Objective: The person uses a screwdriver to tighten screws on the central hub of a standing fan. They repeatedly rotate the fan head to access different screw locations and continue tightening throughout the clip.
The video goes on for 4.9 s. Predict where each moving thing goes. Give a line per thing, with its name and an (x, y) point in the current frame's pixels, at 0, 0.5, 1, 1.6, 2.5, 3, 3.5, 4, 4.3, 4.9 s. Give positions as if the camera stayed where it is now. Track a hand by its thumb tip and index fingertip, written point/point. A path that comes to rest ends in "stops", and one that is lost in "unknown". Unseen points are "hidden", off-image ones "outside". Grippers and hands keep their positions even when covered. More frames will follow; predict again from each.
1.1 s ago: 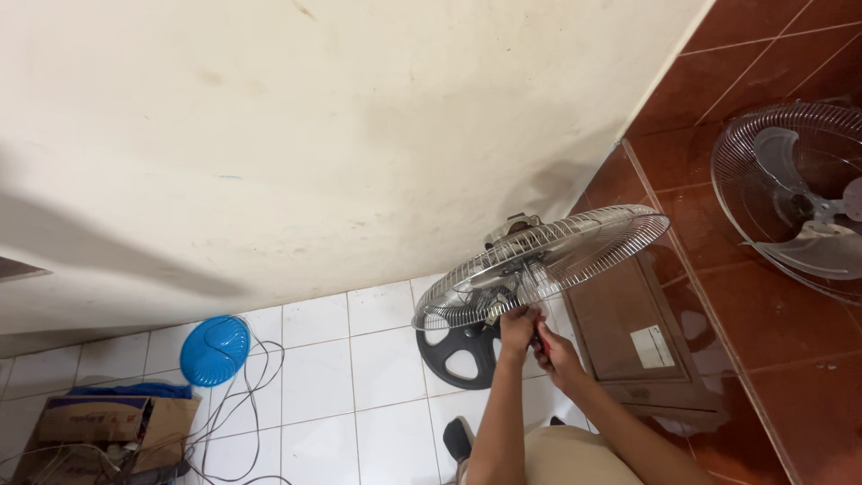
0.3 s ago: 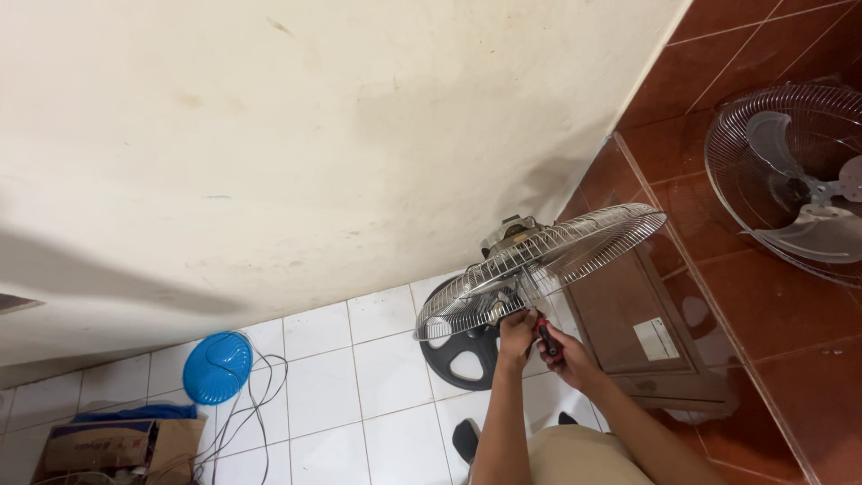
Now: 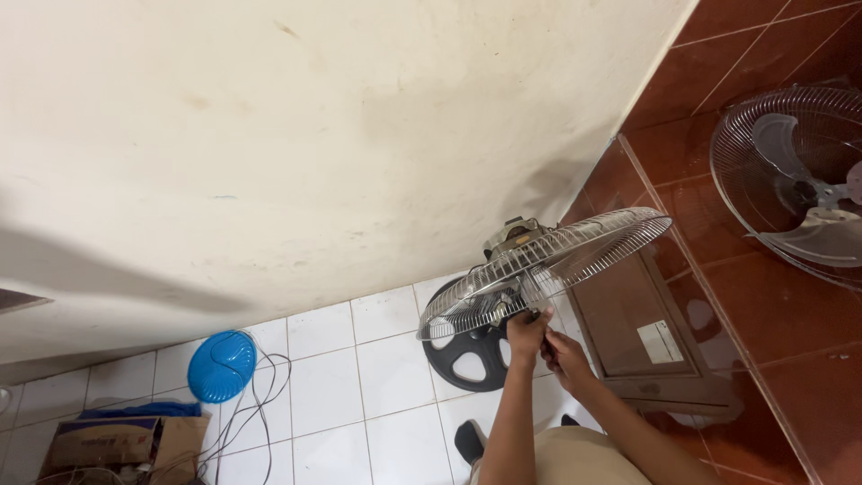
left hand: (548, 310)/(543, 326) (538, 311)/(544, 318) (535, 311)/(542, 317) (539, 314)/(538, 321) (548, 320)/(537, 324) (540, 313)/(545, 320) (537, 314)/(547, 322) (541, 315)/(531, 315) (536, 313)/(535, 311) (547, 311)/(543, 317)

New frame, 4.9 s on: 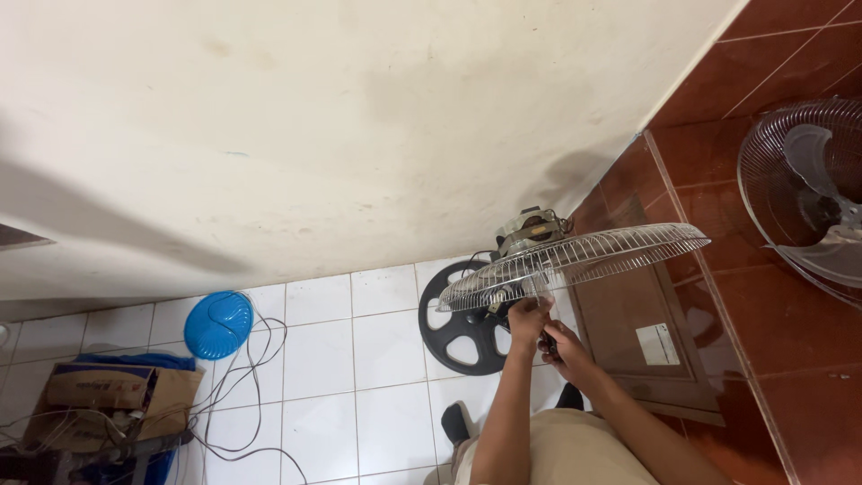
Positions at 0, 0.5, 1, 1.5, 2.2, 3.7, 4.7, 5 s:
left hand: (550, 299)/(546, 305) (537, 299)/(540, 301) (541, 297)/(538, 303) (539, 297)/(537, 297) (541, 293)/(542, 302) (532, 288)/(536, 286) (529, 292)/(534, 285) (540, 284)/(539, 292)

